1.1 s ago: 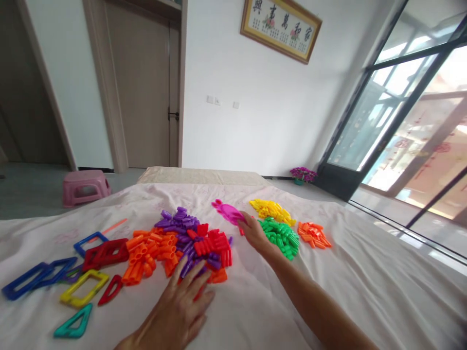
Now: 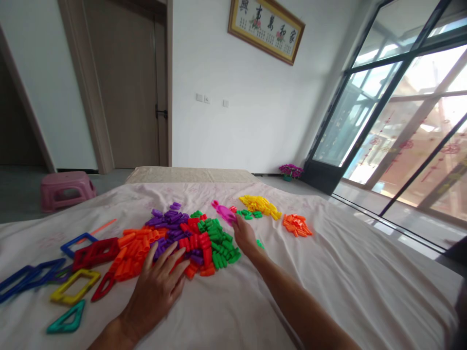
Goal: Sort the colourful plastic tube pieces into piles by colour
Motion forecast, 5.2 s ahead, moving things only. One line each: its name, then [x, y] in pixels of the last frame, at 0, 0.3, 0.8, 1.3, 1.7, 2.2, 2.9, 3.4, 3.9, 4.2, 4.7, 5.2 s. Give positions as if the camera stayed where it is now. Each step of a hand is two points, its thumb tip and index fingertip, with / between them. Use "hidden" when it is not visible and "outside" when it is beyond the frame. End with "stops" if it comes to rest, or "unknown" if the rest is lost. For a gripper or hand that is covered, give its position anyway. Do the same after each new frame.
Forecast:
pink paw-shaped plastic scoop: [225, 213] [260, 209] [210, 219] [279, 196] [260, 201] [256, 195] [232, 200] [257, 199] [248, 207] [239, 187] [218, 194] [229, 201]
pile of yellow tube pieces: [260, 206] [260, 206] [260, 206] [260, 206] [250, 205] [233, 219] [228, 218] [226, 222] [230, 221] [230, 221] [227, 221] [224, 220]
left hand: [189, 274]/[193, 263] [192, 273]/[196, 259] [176, 263]/[181, 258] stops
right hand: [236, 221]/[233, 216] [266, 217]/[264, 214] [221, 229]/[215, 224] [283, 202]/[282, 201] [265, 206]/[264, 206] [262, 201]/[260, 200] [237, 203]/[233, 200] [261, 206]/[259, 203] [254, 213]/[251, 211] [244, 194]/[242, 192] [226, 197]/[223, 196] [236, 207]/[234, 206]

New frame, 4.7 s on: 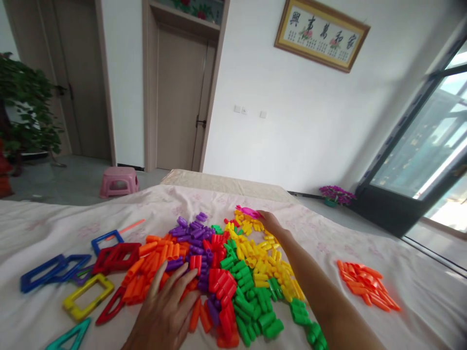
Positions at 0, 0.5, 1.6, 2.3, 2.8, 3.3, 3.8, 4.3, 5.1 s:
pink paw-shaped plastic scoop: [249, 212] [263, 224] [301, 254] [274, 255] [240, 242] [232, 224] [225, 208] [227, 217] [230, 230]
pile of green tube pieces: [250, 297] [250, 297] [250, 297] [252, 322] outside outside outside stops
pile of yellow tube pieces: [263, 255] [259, 254] [256, 257] [243, 248] [224, 246] [225, 242] [225, 242] [225, 242] hidden
small pile of orange tube pieces: [366, 285] [366, 285] [300, 279] [263, 270] [230, 276] hidden hidden hidden hidden
pile of red tube pieces: [220, 282] [220, 282] [220, 282] [213, 281] [189, 277] [146, 292] hidden hidden hidden
heap of mixed-colour tube pieces: hidden hidden hidden hidden hidden hidden [168, 294] [186, 287] [183, 289]
left hand: [197, 306]/[201, 296] [197, 303]/[201, 295] [190, 308]/[198, 294] outside/[234, 322] [181, 325]/[183, 298] [145, 303]/[149, 275] [151, 316]/[163, 290] [139, 282]/[147, 263] [137, 279]/[144, 262]
right hand: [259, 218]/[255, 216] [272, 235]/[268, 232] [313, 269]/[306, 265] [278, 269]/[272, 268] [240, 260]/[235, 253] unknown

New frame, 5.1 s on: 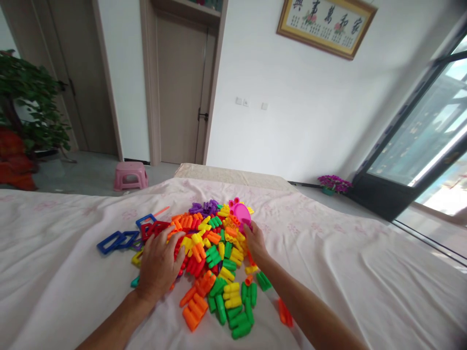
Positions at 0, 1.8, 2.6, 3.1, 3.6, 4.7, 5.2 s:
pink paw-shaped plastic scoop: [242, 213] [204, 207] [244, 237] [270, 256] [236, 236] [222, 214] [241, 222]
heap of mixed-colour tube pieces: [212, 253] [199, 263] [195, 264] [198, 259] [188, 251] [177, 259] [176, 255]
teal triangle tile: [136, 282] [141, 283] [132, 291] [132, 291] [132, 291] hidden hidden
left hand: [181, 245]/[183, 234] [164, 228]/[169, 221] outside/[248, 330] [245, 330]/[246, 304] [224, 292]/[221, 275] unknown
right hand: [244, 224]/[241, 223] [212, 219]/[208, 220] unknown

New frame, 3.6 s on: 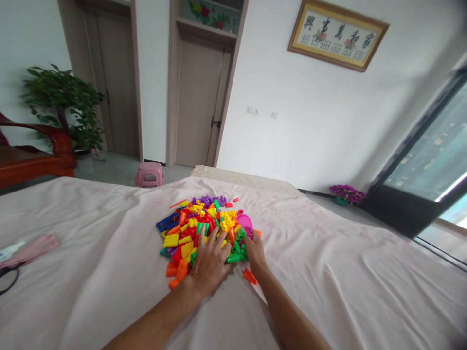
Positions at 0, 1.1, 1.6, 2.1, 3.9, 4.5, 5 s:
pink paw-shaped plastic scoop: [244, 224] [233, 205] [249, 216] [229, 220] hidden [225, 204] [220, 193]
heap of mixed-colour tube pieces: [204, 233] [196, 238] [194, 237] [196, 246] [200, 245] [198, 249] [195, 245]
right hand: [243, 234]/[240, 232] [238, 215]/[240, 207] [253, 223]/[255, 216] [232, 228]/[231, 220] unknown

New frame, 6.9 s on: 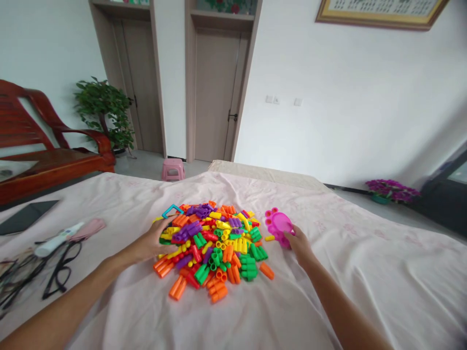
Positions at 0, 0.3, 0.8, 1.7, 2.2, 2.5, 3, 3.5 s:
pink paw-shaped plastic scoop: [279, 225] [259, 224] [242, 210] [255, 210] [256, 222] [256, 231] [234, 199] [242, 211]
heap of mixed-colour tube pieces: [212, 245] [215, 244] [217, 240] [214, 242] [221, 243] [227, 244] [221, 236] [213, 246]
light blue square tile: [172, 212] [177, 211] [166, 221] stops
left hand: [177, 246]/[178, 216] [188, 249]/[185, 216] [213, 238]/[204, 208] [187, 272]/[182, 226] [215, 277]/[210, 234] [227, 250]/[226, 224] [212, 220]/[210, 199] [205, 269]/[215, 239]
right hand: [284, 232]/[284, 225] [260, 233]/[257, 228] [237, 224]/[234, 218] [258, 219]/[260, 209] unknown

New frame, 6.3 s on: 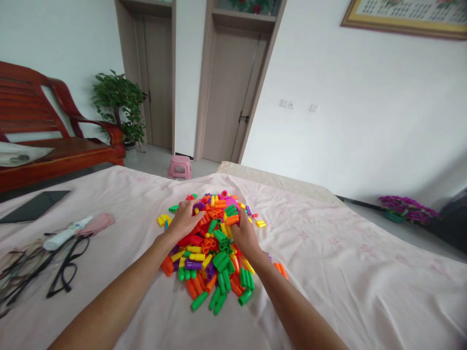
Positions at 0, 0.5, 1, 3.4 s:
pink paw-shaped plastic scoop: [232, 203] [248, 194] [239, 202] [252, 207]
heap of mixed-colour tube pieces: [212, 245] [210, 242] [211, 243] [226, 245]
left hand: [201, 211]/[199, 202] [188, 236]/[180, 215] [197, 243]/[195, 212] [231, 217]/[232, 204]
right hand: [233, 222]/[230, 212] [252, 201]/[252, 193] [243, 210]/[241, 204] [254, 217]/[252, 210]

